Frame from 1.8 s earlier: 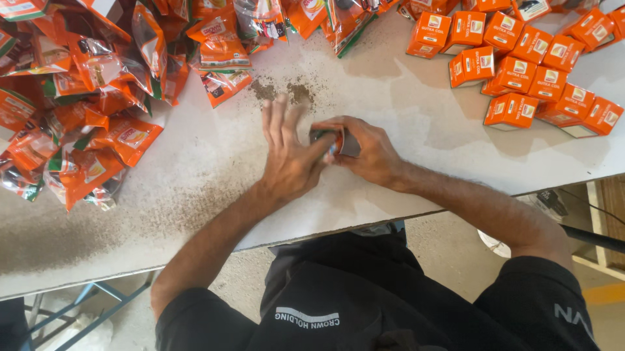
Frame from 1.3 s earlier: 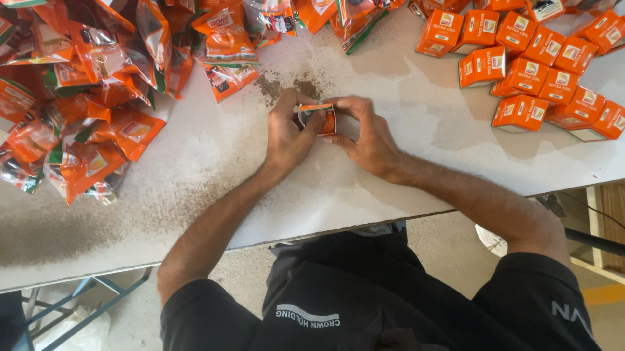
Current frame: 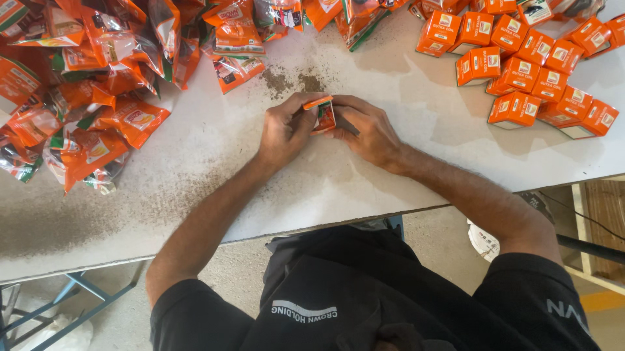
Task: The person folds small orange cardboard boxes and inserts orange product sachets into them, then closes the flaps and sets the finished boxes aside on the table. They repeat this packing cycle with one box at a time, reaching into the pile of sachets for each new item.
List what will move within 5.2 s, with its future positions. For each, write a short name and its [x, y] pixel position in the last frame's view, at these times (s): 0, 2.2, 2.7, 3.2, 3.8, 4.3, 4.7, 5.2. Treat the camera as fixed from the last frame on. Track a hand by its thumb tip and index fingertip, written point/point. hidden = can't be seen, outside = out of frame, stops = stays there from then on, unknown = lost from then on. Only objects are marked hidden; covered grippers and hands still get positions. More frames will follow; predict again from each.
small orange cardboard box: hidden [273, 176] [282, 136] [339, 134] [362, 119] [353, 123] [339, 144] [337, 139]
small orange cardboard box: hidden hidden hidden [285, 42] [259, 32] [297, 53] stops
orange product sachet: hidden hidden hidden hidden hidden hidden [343, 155] [343, 142]
right hand: [328, 135]/[331, 108] [301, 165]/[287, 134] [299, 157]/[271, 140] [333, 150]/[347, 110] [361, 140]/[371, 102] [355, 148]/[366, 111] [342, 159]/[342, 128] [343, 162]/[343, 127]

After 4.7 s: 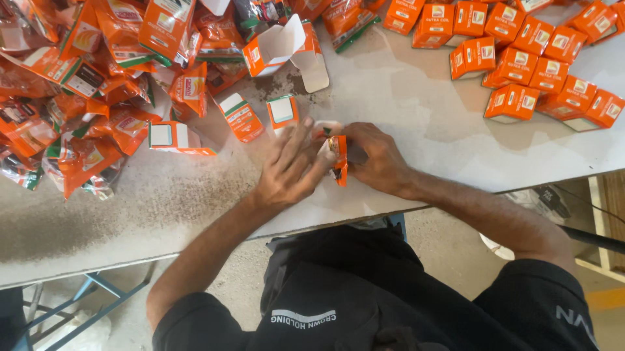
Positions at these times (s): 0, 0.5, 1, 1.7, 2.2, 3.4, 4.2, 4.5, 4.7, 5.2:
small orange cardboard box: [334, 148] [329, 144] [327, 140] [328, 143] [330, 143] [424, 50] stops
small orange cardboard box: [282, 113] [282, 113] [282, 113] [282, 113] [282, 113] [343, 133] [337, 136] [341, 135] [330, 131] [330, 133]
orange product sachet: [337, 159] [336, 146] hidden hidden hidden hidden hidden hidden hidden hidden
orange product sachet: [350, 23] [350, 23] [350, 23] [350, 23] [350, 23] hidden [338, 146] [340, 137] [333, 133] [326, 137]
left hand: [329, 163]/[329, 155] [331, 147]/[328, 135] [323, 142]/[320, 111] [321, 155]/[322, 128] [328, 163]/[324, 152] [343, 24]/[346, 5] [334, 153]/[330, 139] [334, 141]/[324, 121] [330, 126]/[323, 116] [318, 132]/[328, 124]
right hand: [339, 164]/[336, 132] [340, 167]/[337, 131] [338, 161]/[331, 131] [338, 162]/[333, 143] [336, 163]/[353, 136] [349, 150]/[345, 113] [342, 154]/[344, 121] [338, 156]/[343, 120] [336, 156]/[350, 114] [343, 154]/[336, 127]

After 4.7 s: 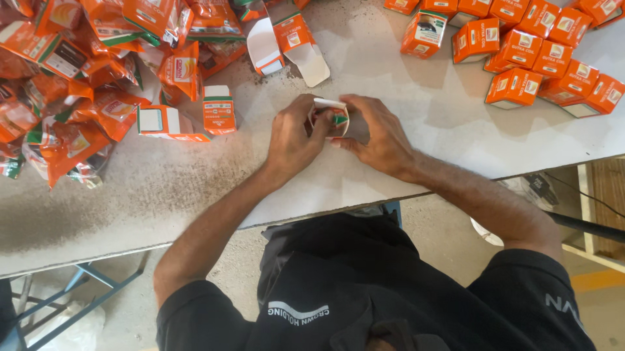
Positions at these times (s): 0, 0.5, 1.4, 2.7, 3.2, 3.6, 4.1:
small orange cardboard box: [329, 119] [329, 121] [335, 129] [395, 55] [395, 55] [395, 55] hidden
small orange cardboard box: [297, 43] [297, 43] [297, 43] [350, 106] [352, 124] [338, 116] [338, 114]
orange product sachet: hidden hidden hidden hidden [345, 129] [339, 118] [330, 117]
left hand: [328, 114]/[321, 103] [317, 119]/[327, 111] [330, 153]/[318, 143] [307, 5]/outside [331, 136]/[333, 128] [333, 110]/[321, 87] [319, 120]/[329, 106]
right hand: [334, 145]/[349, 101] [342, 143]/[335, 114] [335, 146]/[348, 115] [344, 129]/[349, 89] [351, 134]/[344, 100] [342, 142]/[346, 106] [343, 139]/[336, 113]

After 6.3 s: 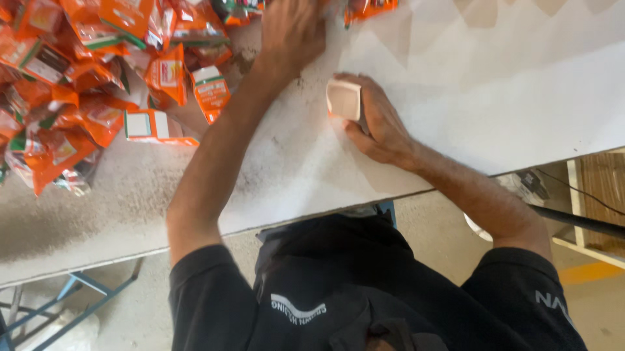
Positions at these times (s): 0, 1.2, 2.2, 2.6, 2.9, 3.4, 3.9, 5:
small orange cardboard box: [344, 102] [331, 115] [325, 116] [333, 121] [334, 123] [423, 27] stops
small orange cardboard box: [211, 94] [211, 94] [211, 94] [211, 94] [211, 94] [213, 90] [344, 101] [330, 112]
left hand: [313, 30]/[317, 2] [332, 122]/[331, 108] [321, 111]/[324, 98] [325, 133]/[325, 120] [322, 142]/[323, 128] [248, 106]/[212, 79] [260, 92]/[266, 68] [324, 140]/[334, 122]
right hand: [347, 120]/[345, 82] [334, 137]/[337, 97] [332, 135]/[336, 120] [333, 137]/[347, 110] [331, 137]/[342, 106] [333, 123]/[347, 83] [332, 134]/[351, 73] [330, 139]/[334, 102]

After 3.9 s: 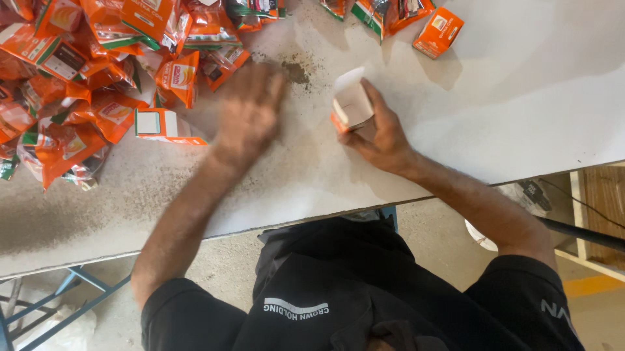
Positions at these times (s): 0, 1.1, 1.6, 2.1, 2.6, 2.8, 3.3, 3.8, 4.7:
small orange cardboard box: [353, 104] [336, 116] [331, 119] [331, 122] [329, 122] [331, 121] [337, 127] [334, 135] [411, 40]
small orange cardboard box: [163, 125] [163, 125] [163, 125] [163, 125] [163, 125] [163, 125] [163, 125] [163, 125] [358, 62]
orange product sachet: hidden [344, 133] [330, 121] [327, 123] hidden hidden hidden hidden hidden
left hand: [269, 95]/[275, 72] [331, 143]/[342, 126] [318, 119]/[312, 102] [318, 133]/[321, 111] [333, 124]/[322, 115] [328, 121]/[324, 118] [332, 146]/[336, 127] [320, 148]/[323, 146] [365, 196]/[358, 145]
right hand: [338, 138]/[359, 79] [337, 143]/[341, 106] [332, 149]/[341, 108] [337, 144]/[329, 115] [335, 144]/[339, 118] [338, 143]/[335, 120] [342, 142]/[356, 121] [339, 146]/[336, 120] [320, 166]/[328, 102]

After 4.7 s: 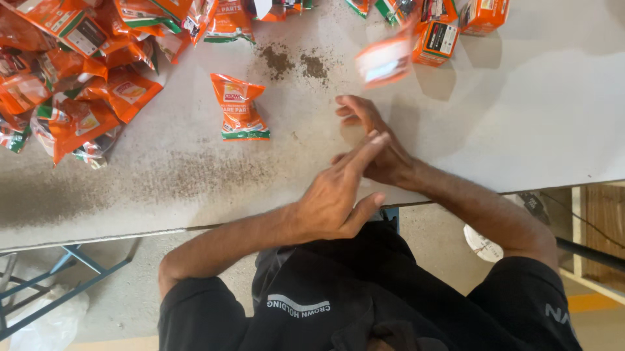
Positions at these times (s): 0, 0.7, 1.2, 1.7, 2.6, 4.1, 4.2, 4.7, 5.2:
small orange cardboard box: [384, 60] [410, 34] [426, 17] [331, 142] [323, 131] [321, 125] [321, 125] [317, 129] [325, 132]
orange product sachet: [239, 107] [277, 110] [280, 121] [310, 126] [320, 142] [316, 126] [316, 127] [318, 133] hidden
left hand: [377, 195]/[374, 143] [275, 115]/[278, 99] [288, 128]/[270, 96] [326, 131]/[295, 101] [317, 154]/[323, 133] [312, 121]/[306, 114] [313, 120]/[304, 111] [310, 123]/[315, 120] [317, 154]/[325, 128]

